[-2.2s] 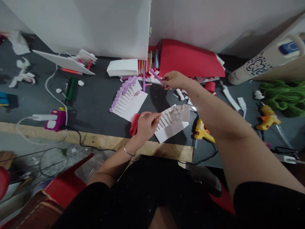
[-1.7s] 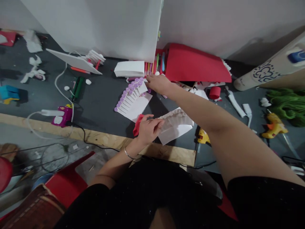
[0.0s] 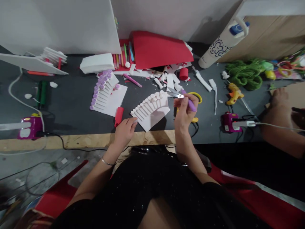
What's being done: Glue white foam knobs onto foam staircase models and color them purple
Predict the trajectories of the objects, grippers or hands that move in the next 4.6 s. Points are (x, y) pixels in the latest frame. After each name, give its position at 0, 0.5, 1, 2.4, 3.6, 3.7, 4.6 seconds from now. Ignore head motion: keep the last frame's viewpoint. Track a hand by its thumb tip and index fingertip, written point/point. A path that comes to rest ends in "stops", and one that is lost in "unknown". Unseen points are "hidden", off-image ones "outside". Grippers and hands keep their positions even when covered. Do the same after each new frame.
purple marker: (189, 102) (175, 97) (164, 81) (150, 86) (154, 86) stops
foam staircase model with white knobs: (152, 111) (150, 111) (148, 106) (143, 111) (145, 111) stops
left hand: (136, 123)/(137, 119) (135, 123)/(136, 117) (135, 88)/(137, 88) (137, 89)/(138, 92) (147, 94)/(146, 91) stops
right hand: (186, 98)/(182, 95) (165, 100)/(171, 88) (155, 92)/(157, 78) (143, 96)/(144, 85) (148, 90)/(149, 85) stops

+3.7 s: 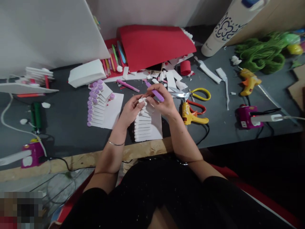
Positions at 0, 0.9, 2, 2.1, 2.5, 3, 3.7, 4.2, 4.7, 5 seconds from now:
purple marker: (155, 92) (156, 91) (154, 91) (154, 91) (155, 92) (161, 91) (165, 101) stops
left hand: (146, 103)/(146, 97) (148, 103)/(147, 98) (142, 100)/(143, 102) (142, 99)/(143, 102) (145, 100)/(144, 102) (148, 102)/(147, 102) (152, 107)/(148, 102) stops
right hand: (146, 99)/(148, 92) (147, 98)/(149, 91) (144, 101)/(147, 90) (144, 102)/(147, 90) (145, 101)/(147, 89) (154, 96)/(154, 89) (160, 100)/(157, 101) (161, 100)/(157, 100) (160, 98)/(156, 99) (162, 97)/(157, 98)

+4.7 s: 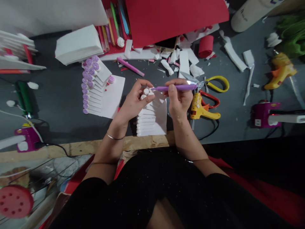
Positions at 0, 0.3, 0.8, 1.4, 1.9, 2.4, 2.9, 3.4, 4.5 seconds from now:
right hand: (171, 86)/(164, 86) (172, 84)/(165, 86) (169, 83)/(162, 86) (172, 80)/(165, 84) (172, 79)/(164, 84) (171, 80)/(165, 86) (173, 79)/(166, 85) (175, 78)/(167, 84) (171, 82)/(165, 87)

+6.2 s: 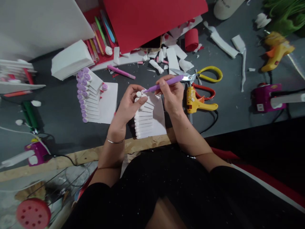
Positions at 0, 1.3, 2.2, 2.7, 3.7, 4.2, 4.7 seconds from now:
purple marker: (163, 85) (159, 83) (165, 88) (162, 91) (162, 90) (161, 89) (164, 87)
left hand: (150, 99)/(143, 93) (144, 91)/(139, 92) (146, 103)/(140, 91) (147, 101)/(142, 91) (146, 102)/(144, 92) stops
right hand: (160, 80)/(156, 85) (161, 80)/(153, 81) (162, 85)/(157, 88) (157, 87)/(156, 93) (157, 91)/(155, 91) (156, 89)/(155, 92) (159, 87)/(157, 91)

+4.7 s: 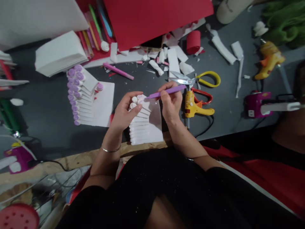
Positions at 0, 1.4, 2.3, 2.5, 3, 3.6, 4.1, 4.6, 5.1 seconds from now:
left hand: (144, 106)/(142, 96) (150, 111)/(144, 96) (149, 113)/(145, 95) (148, 113)/(145, 95) (148, 111)/(145, 96) (149, 112)/(145, 96) (155, 109)/(151, 92) (155, 108)/(153, 90) (156, 109)/(154, 91)

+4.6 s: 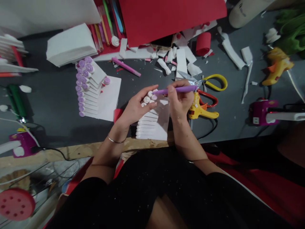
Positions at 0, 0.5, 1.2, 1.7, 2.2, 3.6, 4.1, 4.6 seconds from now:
purple marker: (175, 90) (174, 91) (176, 91) (177, 92) (171, 92) (175, 90) (170, 90) (186, 86)
left hand: (160, 105)/(158, 87) (161, 105)/(160, 88) (160, 106)/(159, 89) (160, 105)/(159, 88) (157, 104)/(155, 88) (157, 104)/(155, 88) (157, 104)/(156, 89) (158, 105)/(153, 82)
right hand: (169, 88)/(166, 90) (168, 89)/(167, 90) (170, 91)/(169, 92) (170, 91)/(168, 91) (164, 91)/(164, 93) (166, 90)/(166, 92) (163, 90)/(163, 92) (186, 83)/(181, 86)

